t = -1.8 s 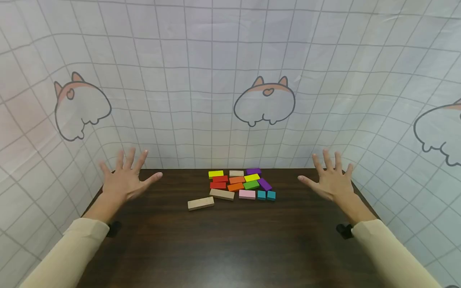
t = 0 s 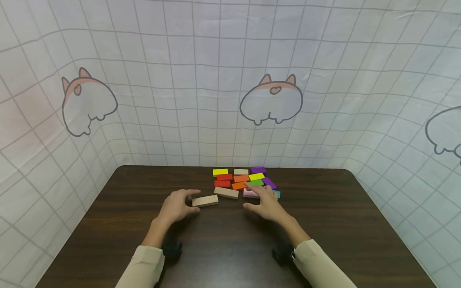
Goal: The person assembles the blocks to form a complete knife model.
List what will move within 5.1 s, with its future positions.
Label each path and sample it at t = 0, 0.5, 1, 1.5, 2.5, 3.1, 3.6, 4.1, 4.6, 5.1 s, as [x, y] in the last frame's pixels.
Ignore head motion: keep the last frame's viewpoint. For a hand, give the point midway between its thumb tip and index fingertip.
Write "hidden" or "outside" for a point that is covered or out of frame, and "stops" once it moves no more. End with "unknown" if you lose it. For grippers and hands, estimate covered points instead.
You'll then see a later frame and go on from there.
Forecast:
long plain wooden block: [205, 201] [205, 201] [205, 201] [204, 203] [198, 207] [198, 207] stops
long plain wooden block: [226, 193] [226, 193] [226, 192] [226, 195] [231, 208] [226, 208] [223, 208] stops
left hand: [201, 198] [199, 199] [199, 200] [197, 201] [191, 205] stops
right hand: [243, 192] [236, 191] [234, 192] [233, 193] [237, 206] [233, 205] stops

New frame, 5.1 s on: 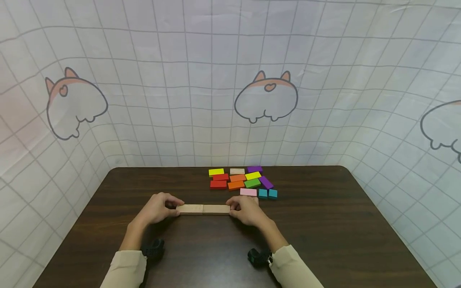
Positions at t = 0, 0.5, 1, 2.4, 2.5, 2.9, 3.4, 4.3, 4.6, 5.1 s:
pink block: [249, 192] [249, 192] [249, 192] [246, 196] [246, 197] [247, 202] [246, 206] [239, 209] stops
right hand: [227, 206] [227, 206] [236, 198] [249, 195] [249, 195] [250, 200] [249, 204] [242, 206] stops

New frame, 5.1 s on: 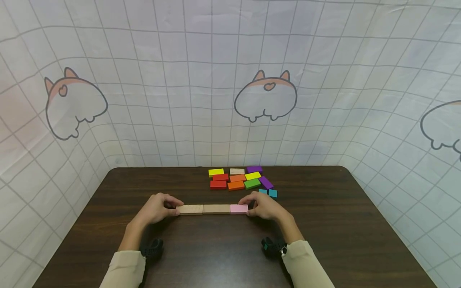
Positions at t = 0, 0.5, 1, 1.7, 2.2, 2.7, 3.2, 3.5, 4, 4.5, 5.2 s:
purple block: [267, 183] [267, 183] [267, 183] [267, 183] [267, 183] [266, 183] [267, 182] [270, 182] [269, 182] [269, 180] [268, 209]
right hand: [242, 207] [239, 207] [236, 207] [252, 190] [274, 182] [267, 181] [270, 179] [273, 179] [273, 180] [273, 178] [271, 204]

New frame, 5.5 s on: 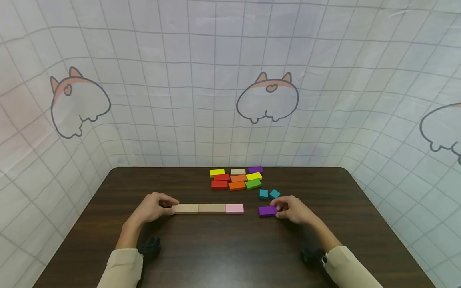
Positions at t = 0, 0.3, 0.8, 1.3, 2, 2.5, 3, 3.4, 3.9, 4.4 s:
purple block: [268, 211] [266, 211] [262, 212] [255, 210] stops
right hand: [271, 208] [270, 208] [265, 208] [259, 207] [256, 207] [256, 206] [256, 206] [257, 194] [257, 181] [256, 180]

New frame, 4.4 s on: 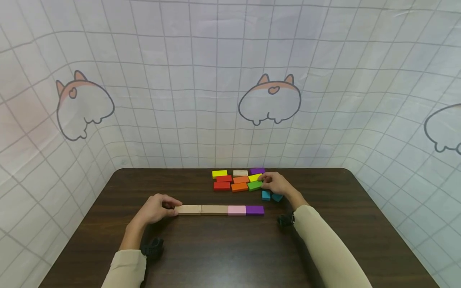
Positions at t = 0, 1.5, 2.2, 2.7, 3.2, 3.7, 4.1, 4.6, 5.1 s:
green block: [256, 186] [260, 185] [280, 211] [276, 211] stops
right hand: [259, 181] [265, 183] [283, 207] [278, 207] [276, 207] [275, 207] [275, 207] [268, 184] [250, 182]

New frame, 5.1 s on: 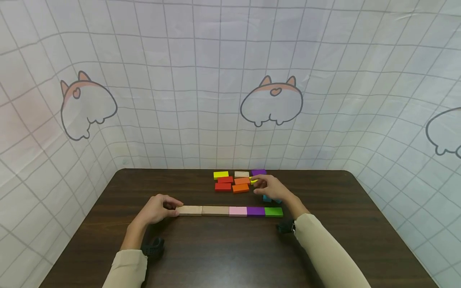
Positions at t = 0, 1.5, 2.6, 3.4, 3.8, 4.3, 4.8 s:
orange block: [241, 188] [240, 191] [237, 224] [229, 224] [228, 224] [225, 220] [222, 219]
right hand: [251, 184] [243, 190] [242, 220] [233, 220] [233, 220] [229, 218] [226, 216]

